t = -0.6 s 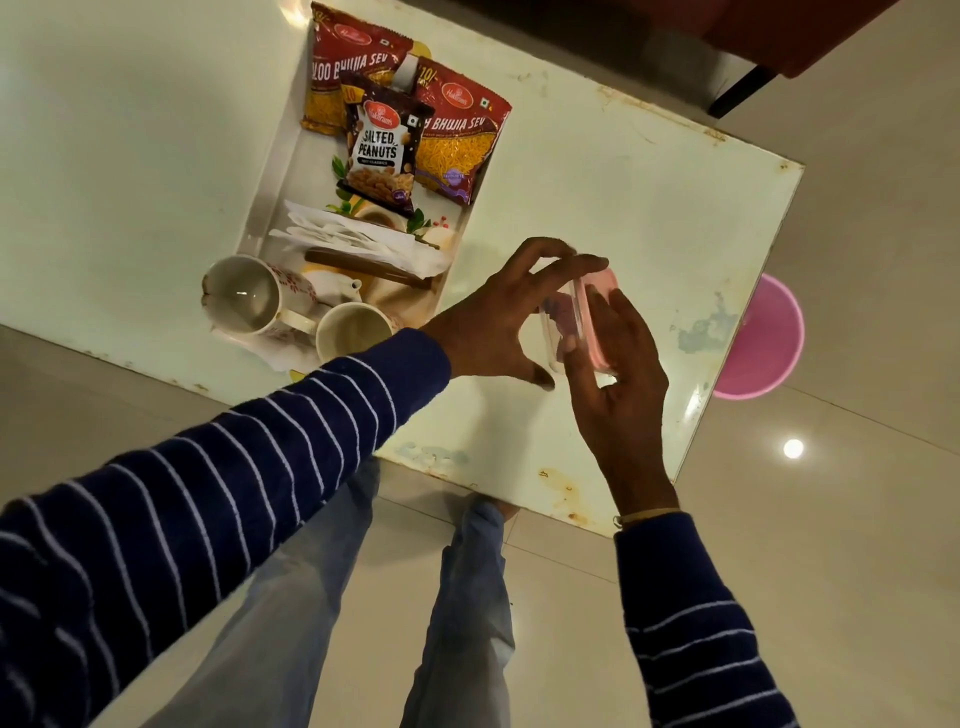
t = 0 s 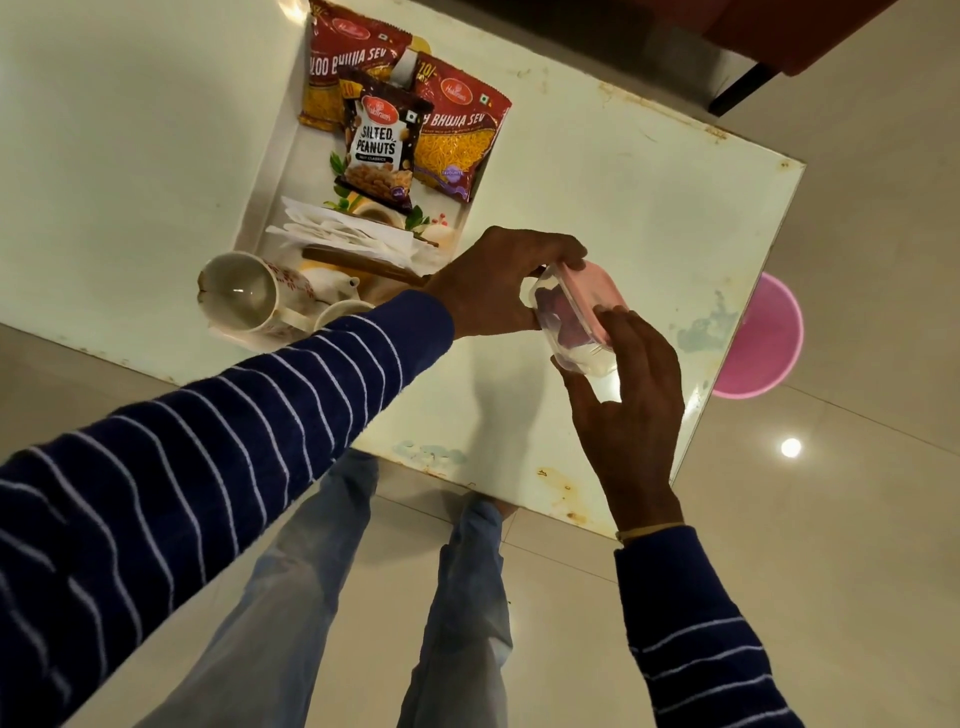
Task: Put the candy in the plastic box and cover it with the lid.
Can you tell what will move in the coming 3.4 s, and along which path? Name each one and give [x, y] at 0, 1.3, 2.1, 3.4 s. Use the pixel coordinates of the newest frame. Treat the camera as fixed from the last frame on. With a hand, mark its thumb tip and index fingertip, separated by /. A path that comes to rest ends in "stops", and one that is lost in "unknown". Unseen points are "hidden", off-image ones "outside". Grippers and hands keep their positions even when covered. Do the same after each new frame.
clear plastic box with pink lid: [578, 315] [581, 334] [570, 307] [538, 284]
left hand: [554, 321]/[572, 256] [569, 366]/[581, 299] [513, 314]/[539, 253] [505, 303]/[504, 271]
right hand: [562, 361]/[608, 316] [562, 374]/[623, 314] [564, 344]/[573, 313] [531, 368]/[520, 316]

